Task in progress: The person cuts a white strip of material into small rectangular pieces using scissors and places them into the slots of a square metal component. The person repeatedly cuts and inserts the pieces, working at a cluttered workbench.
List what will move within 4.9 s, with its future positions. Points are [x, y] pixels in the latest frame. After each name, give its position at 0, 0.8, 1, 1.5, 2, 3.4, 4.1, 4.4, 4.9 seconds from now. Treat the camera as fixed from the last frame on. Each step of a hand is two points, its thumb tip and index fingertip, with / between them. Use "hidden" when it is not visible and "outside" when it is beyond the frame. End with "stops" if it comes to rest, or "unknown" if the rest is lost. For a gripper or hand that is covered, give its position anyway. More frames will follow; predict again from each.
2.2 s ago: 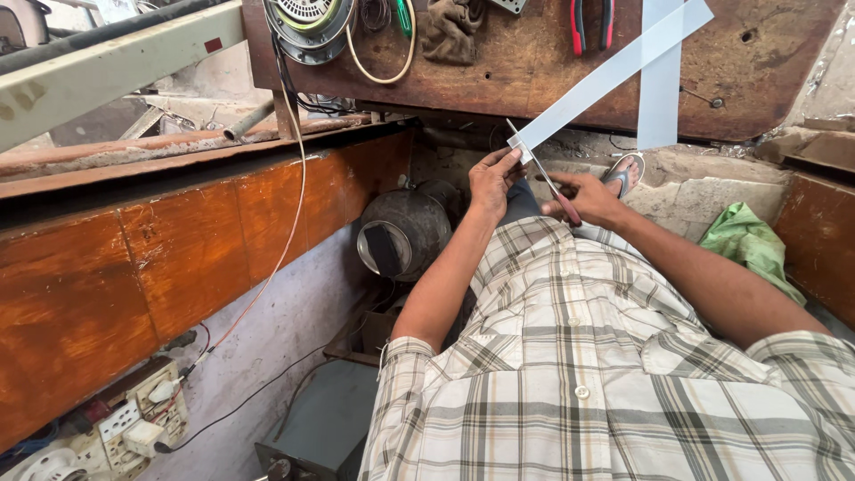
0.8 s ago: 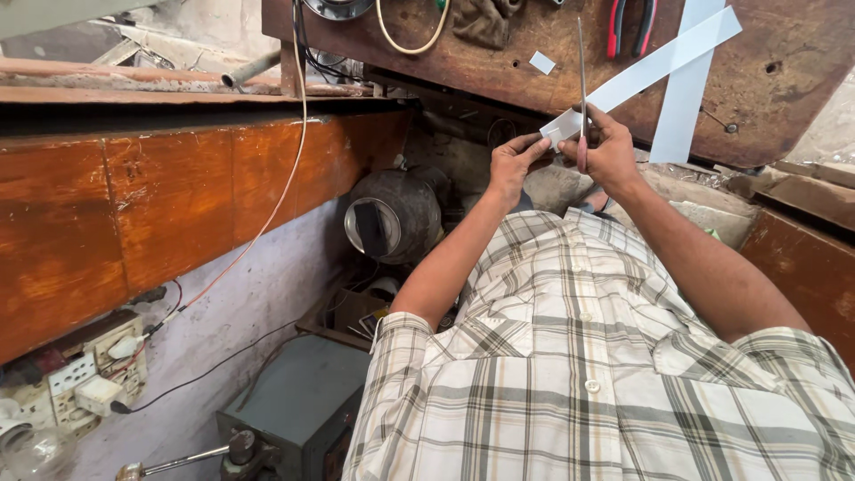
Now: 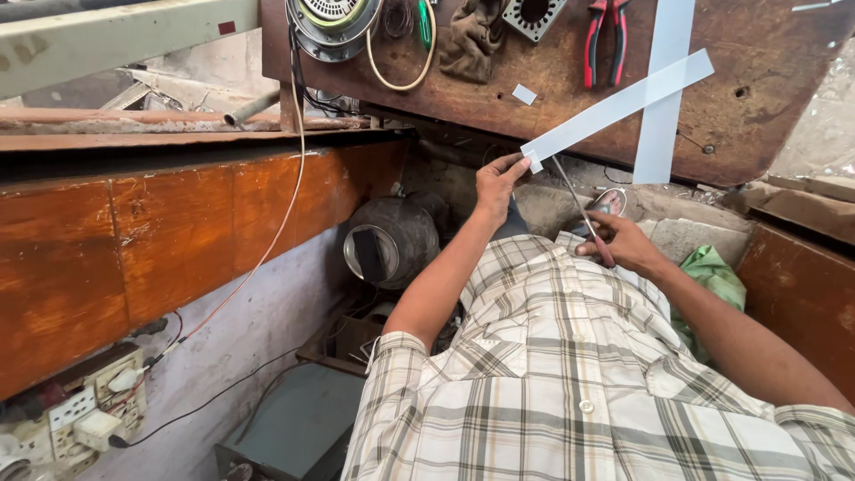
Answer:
scissors with reddish handles: [585, 216] [552, 204] [552, 201] [550, 196] [610, 138] [565, 198] [557, 201] [560, 202] [568, 190]
small white template piece: [533, 162] [528, 167] [528, 162] [534, 174] [574, 160] [532, 156] [532, 160] [534, 161] [543, 175]
left hand: [525, 161]/[526, 155] [522, 167]/[521, 161] [522, 164]/[522, 158] [524, 174]/[525, 171] [533, 144]/[527, 142] [526, 155]/[526, 151] [528, 158]/[529, 154] [528, 159]/[529, 155] [539, 172]/[540, 171]
right hand: [575, 248]/[579, 211] [547, 234]/[544, 203] [547, 233]/[546, 202] [542, 227]/[542, 192] [578, 165]/[593, 129] [563, 231]/[563, 201] [551, 227]/[547, 197] [551, 231]/[548, 198] [550, 210]/[554, 172]

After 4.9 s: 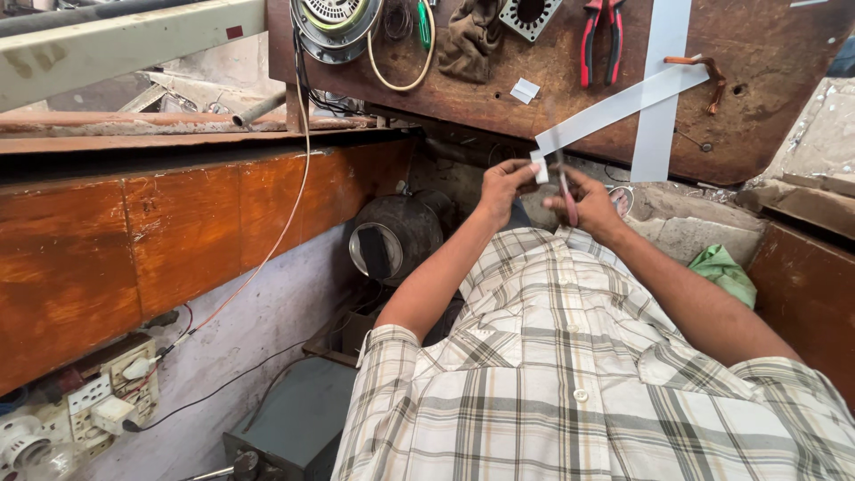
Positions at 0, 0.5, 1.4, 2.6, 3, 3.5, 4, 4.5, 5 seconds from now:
scissors with reddish handles: [564, 184] [592, 134] [580, 211] [558, 193] [584, 148] [590, 129] [588, 160] [560, 190] [559, 194]
long white strip: [623, 106] [618, 107] [610, 113] [615, 120] [617, 116] [619, 112] [606, 110] [606, 113] [599, 109]
small white template piece: [540, 170] [566, 154] [535, 156] [538, 163] [548, 171] [563, 153] [537, 153] stops
small white rectangular piece: [537, 159] [519, 79] stops
small white rectangular piece: hidden hidden hidden hidden [550, 165] [538, 79] stops
left hand: [535, 167]/[537, 166] [540, 152]/[539, 149] [529, 154]/[529, 148] [531, 162]/[532, 158] [541, 159]/[542, 155] [543, 154]/[544, 150] [531, 153]/[532, 147] [529, 156]/[530, 152] [528, 157]/[528, 155]
right hand: [546, 204]/[549, 167] [568, 169]/[580, 134] [574, 243]/[576, 211] [550, 221]/[550, 188] [560, 183]/[571, 147] [568, 164]/[579, 126] [565, 203]/[581, 160] [552, 221]/[551, 191] [550, 227]/[548, 193]

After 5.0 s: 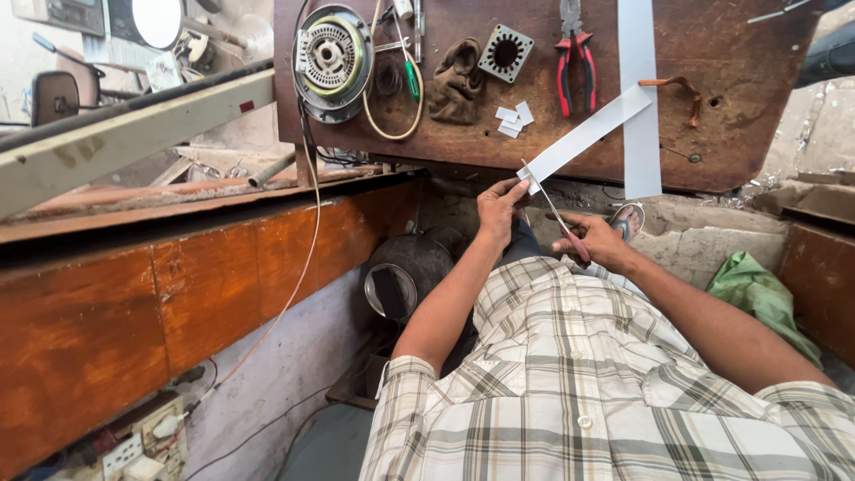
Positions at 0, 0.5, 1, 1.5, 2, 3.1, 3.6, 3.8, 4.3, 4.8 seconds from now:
scissors with reddish handles: [558, 218] [553, 211] [586, 145] [569, 154] [584, 222] [555, 220] [555, 218] [548, 206] [598, 156] [579, 150]
small white template piece: [530, 183] [531, 190] [556, 169] [549, 180] [530, 170] [527, 178] [526, 178] [532, 185] [567, 174] [554, 181]
left hand: [525, 184]/[525, 181] [525, 188]/[527, 186] [526, 168]/[522, 171] [536, 185]/[536, 178] [523, 172]/[524, 165] [520, 178]/[520, 172] [521, 181]/[522, 176] [524, 184]/[525, 179] [534, 162]/[530, 172] [539, 184]/[543, 181]
right hand: [552, 250]/[549, 216] [548, 242]/[543, 205] [560, 187]/[573, 154] [554, 189]/[563, 151] [576, 256]/[578, 217] [548, 249]/[546, 213] [547, 248]/[545, 211] [543, 235]/[541, 199] [571, 184]/[585, 152] [560, 188]/[567, 153]

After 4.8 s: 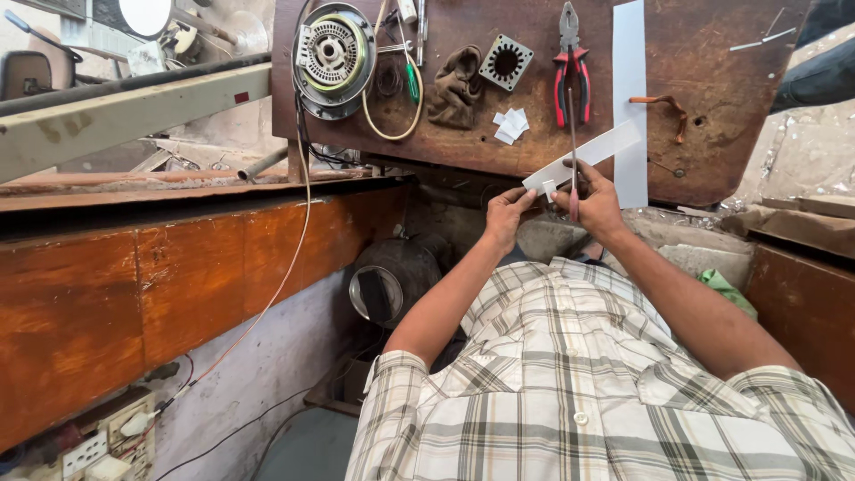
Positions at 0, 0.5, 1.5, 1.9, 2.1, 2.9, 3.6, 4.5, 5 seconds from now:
scissors with reddish handles: [574, 160] [558, 162] [550, 213] [551, 220] [551, 224] [572, 178] [576, 173] [560, 152] [564, 212]
long white strip: [584, 156] [573, 155] [582, 145] [578, 146] [570, 145] [575, 150] [567, 150] [575, 151] [579, 134]
small white template piece: [549, 190] [531, 187] [528, 178] [525, 181] [525, 181] [547, 189] [551, 188] [533, 176] [531, 164]
small white rectangular piece: hidden hidden hidden hidden hidden [518, 164] [507, 114] [507, 114] hidden
left hand: [534, 193]/[538, 191] [526, 191]/[526, 184] [521, 179]/[522, 174] [520, 180]/[520, 175] [520, 180]/[520, 175] [518, 170]/[518, 170] [523, 168]/[521, 174] [528, 178]/[528, 170] [522, 164]/[524, 157]
right hand: [555, 197]/[563, 164] [540, 204]/[553, 166] [544, 250]/[541, 213] [546, 254]/[545, 217] [545, 253]/[543, 216] [554, 198]/[564, 167] [558, 198]/[569, 164] [545, 193]/[556, 152] [556, 247]/[557, 207]

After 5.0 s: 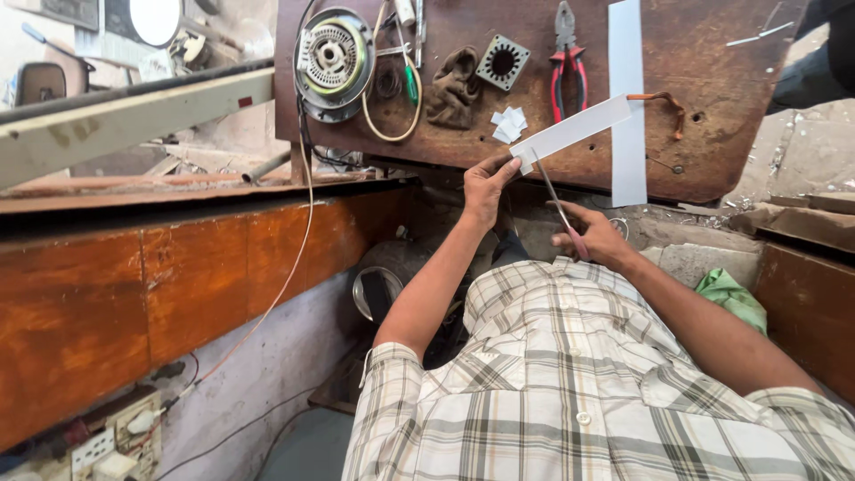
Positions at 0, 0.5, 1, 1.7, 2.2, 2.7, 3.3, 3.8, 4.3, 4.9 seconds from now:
scissors with reddish handles: [560, 210] [551, 203] [551, 202] [599, 158] [584, 151] [567, 146] [573, 224] [554, 200] [553, 204] [576, 178]
long white strip: [572, 131] [575, 130] [584, 149] [582, 146] [581, 147] [575, 147] [559, 124] [572, 131] [557, 133] [586, 144]
small white template piece: [525, 162] [526, 162] [531, 176] [568, 185] [557, 179] [545, 173] [519, 155] [527, 158] [527, 162] [547, 203]
left hand: [516, 162]/[518, 155] [518, 163]/[519, 155] [525, 175]/[527, 170] [535, 166]/[526, 149] [538, 180]/[539, 176] [530, 177]/[531, 167] [512, 157]/[511, 149] [521, 161]/[522, 152] [520, 163]/[522, 156] [539, 188]/[540, 185]
right hand: [551, 245]/[553, 204] [545, 240]/[543, 200] [547, 237]/[543, 200] [570, 192]/[582, 160] [562, 189]/[571, 151] [549, 185]/[557, 142] [560, 257]/[565, 209] [546, 239]/[545, 196] [545, 243]/[544, 200] [557, 213]/[562, 179]

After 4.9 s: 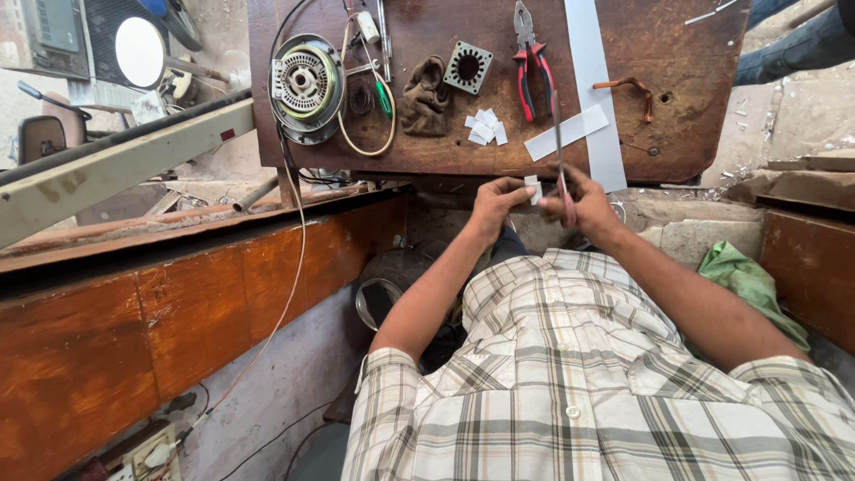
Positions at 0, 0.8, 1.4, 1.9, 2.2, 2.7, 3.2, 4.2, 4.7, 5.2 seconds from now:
scissors with reddish handles: [561, 167] [590, 151] [576, 152] [556, 143] [561, 216] [542, 192] [546, 201] [588, 145] [612, 154] [562, 147]
long white strip: [566, 132] [562, 129] [556, 159] [552, 130] [542, 119] [550, 126] [552, 129] [575, 135] [580, 140] [549, 144]
small white template piece: [536, 195] [563, 172] [552, 169] [518, 154] [506, 153] [513, 154] [518, 156] [559, 172] [582, 173] [540, 171]
small white rectangular piece: [530, 182] [497, 124] [497, 124] hidden hidden hidden hidden hidden hidden hidden
small white rectangular piece: hidden hidden hidden hidden hidden hidden hidden [522, 145] [511, 119] [511, 119]
left hand: [526, 180]/[528, 178] [547, 162]/[530, 145] [526, 168]/[529, 162] [511, 157]/[510, 148] [497, 153]/[496, 143] [505, 156]/[507, 148] [511, 157]/[513, 151] [525, 161]/[517, 153] [558, 151]/[551, 144] [523, 174]/[525, 166]
right hand: [545, 204]/[548, 169] [567, 183]/[577, 143] [557, 181]/[564, 136] [537, 188]/[549, 142] [555, 252]/[551, 205] [536, 231]/[534, 189] [540, 234]/[536, 195] [558, 185]/[570, 153] [577, 185]/[593, 147] [544, 184]/[553, 138]

